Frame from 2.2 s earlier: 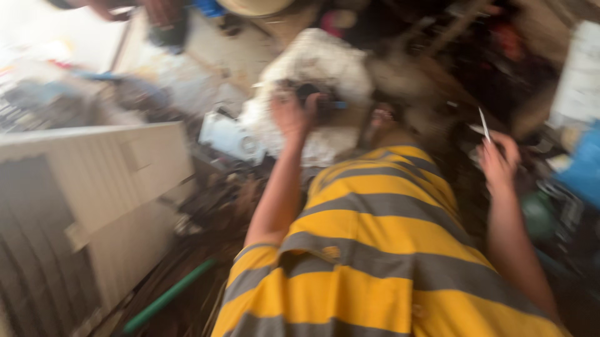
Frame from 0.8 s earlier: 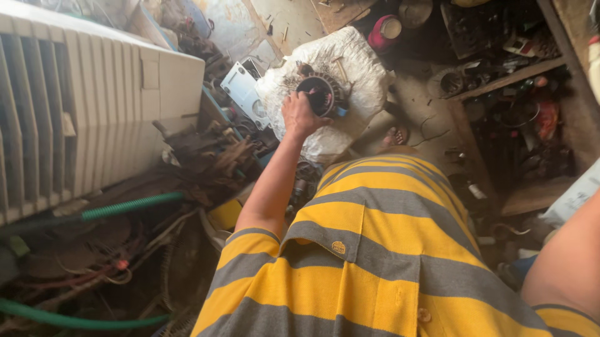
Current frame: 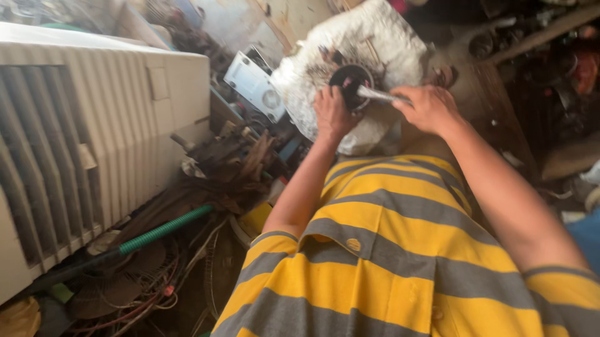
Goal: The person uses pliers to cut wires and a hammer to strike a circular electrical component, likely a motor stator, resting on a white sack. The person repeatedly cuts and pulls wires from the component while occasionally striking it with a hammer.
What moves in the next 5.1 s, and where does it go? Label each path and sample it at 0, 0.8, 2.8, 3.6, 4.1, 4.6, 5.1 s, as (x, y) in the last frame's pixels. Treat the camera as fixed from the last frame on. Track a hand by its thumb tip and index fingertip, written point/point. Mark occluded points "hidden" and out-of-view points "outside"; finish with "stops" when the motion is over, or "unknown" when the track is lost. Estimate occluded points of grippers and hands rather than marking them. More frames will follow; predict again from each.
round motor stator: (352, 84) (341, 83) (341, 70) (347, 85) (348, 84) (349, 79) (348, 77)
ribbed steel chisel: (382, 95) (374, 91) (385, 74) (390, 89) (394, 99) stops
wooden-handled hammer: hidden hidden hidden (484, 140) (425, 117) (421, 71) (427, 69)
left hand: (362, 115)/(339, 89) (366, 120)/(367, 76) (366, 92)/(377, 57) (378, 108)/(403, 84) (374, 118)/(402, 83) (371, 120)/(398, 88) (348, 126)/(389, 96)
right hand: (395, 104)/(394, 91) (365, 99)/(371, 77) (558, 171)/(542, 175) (459, 157)/(453, 167) (424, 141)/(428, 145) (403, 92)/(417, 100) (407, 95)/(423, 105)

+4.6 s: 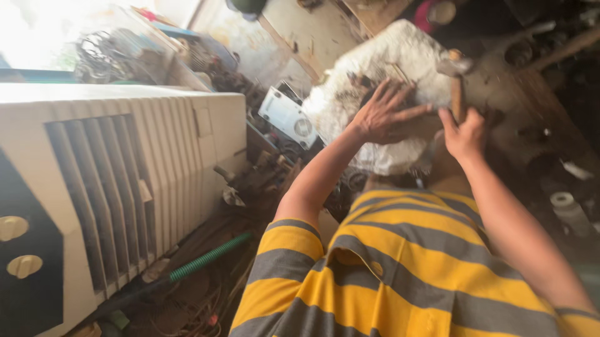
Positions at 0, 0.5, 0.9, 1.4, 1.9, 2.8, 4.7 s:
round motor stator: (380, 101) (378, 99) (381, 106) (384, 110) (385, 110) (388, 105) (371, 111)
ribbed steel chisel: (427, 111) (426, 113) (426, 118) (435, 128) (434, 114) (436, 104) (423, 99)
wooden-handled hammer: (456, 86) (463, 86) (462, 97) (471, 138) (507, 142) (597, 144) outside
left hand: (406, 140)/(432, 105) (382, 147)/(422, 114) (384, 149)/(423, 117) (384, 153)/(426, 124) (393, 146)/(425, 118) (399, 145)/(428, 111) (408, 106)/(409, 83)
right hand: (438, 109)/(454, 115) (442, 112)/(461, 120) (445, 121)/(462, 133) (473, 157)/(474, 166) (500, 167)/(488, 182) (556, 182)/(526, 188) outside/(567, 146)

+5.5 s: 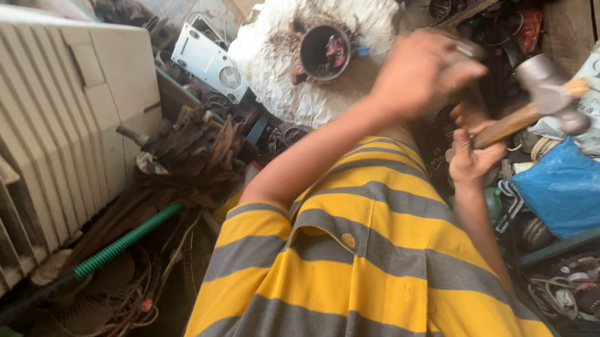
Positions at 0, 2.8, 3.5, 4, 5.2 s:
round motor stator: (323, 51) (317, 49) (324, 57) (333, 57) (338, 55)
pliers with red and white handles: hidden hidden (388, 81) (369, 74) (382, 61)
bundle of copper winding wires: (334, 49) hidden (326, 64) (337, 69) (358, 66)
left hand: (470, 75)/(453, 59) (323, 53)/(291, 40) (293, 27)/(283, 30) (302, 33)/(289, 33) (314, 33)/(307, 33)
right hand: (460, 129)/(474, 128) outside (416, 100)/(376, 93) (402, 83)/(368, 84) (382, 69)/(384, 47)

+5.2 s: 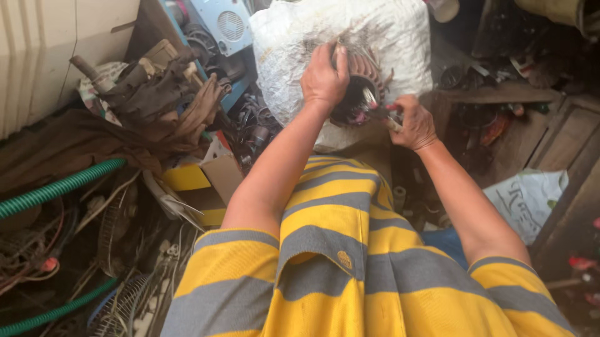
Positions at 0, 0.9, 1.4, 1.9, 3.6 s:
round motor stator: (354, 92) (371, 80) (363, 85) (342, 96) (367, 85)
pliers with red and white handles: (386, 112) (387, 118) (370, 127) (355, 139) (375, 127)
bundle of copper winding wires: (366, 110) (378, 94) (376, 94) (353, 109) (377, 94)
left hand: (343, 50)/(336, 41) (361, 27)/(348, 23) (353, 40)/(340, 37) (332, 61)/(324, 50) (355, 41)/(343, 46)
right hand: (382, 119)/(395, 102) (388, 138)/(394, 117) (381, 152)/(377, 137) (364, 154)/(361, 139) (390, 148)/(383, 130)

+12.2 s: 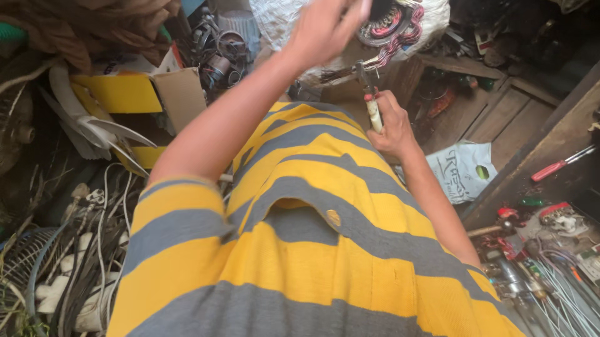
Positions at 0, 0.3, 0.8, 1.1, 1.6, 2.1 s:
pliers with red and white handles: (369, 96) (372, 91) (376, 78) (385, 60) (375, 71) (383, 71)
bundle of copper winding wires: (389, 51) (387, 46) (388, 31) (382, 25) (386, 32) (371, 44)
left hand: (369, 5)/outside (349, 77)/(339, 81) (356, 53)/(352, 78) (350, 44)/(329, 64) (354, 56)/(335, 58) (348, 32)/(338, 45)
right hand: (372, 127)/(370, 97) (373, 119)/(371, 96) (375, 114)/(365, 72) (387, 96)/(375, 66) (371, 119)/(377, 103) (383, 99)/(378, 80)

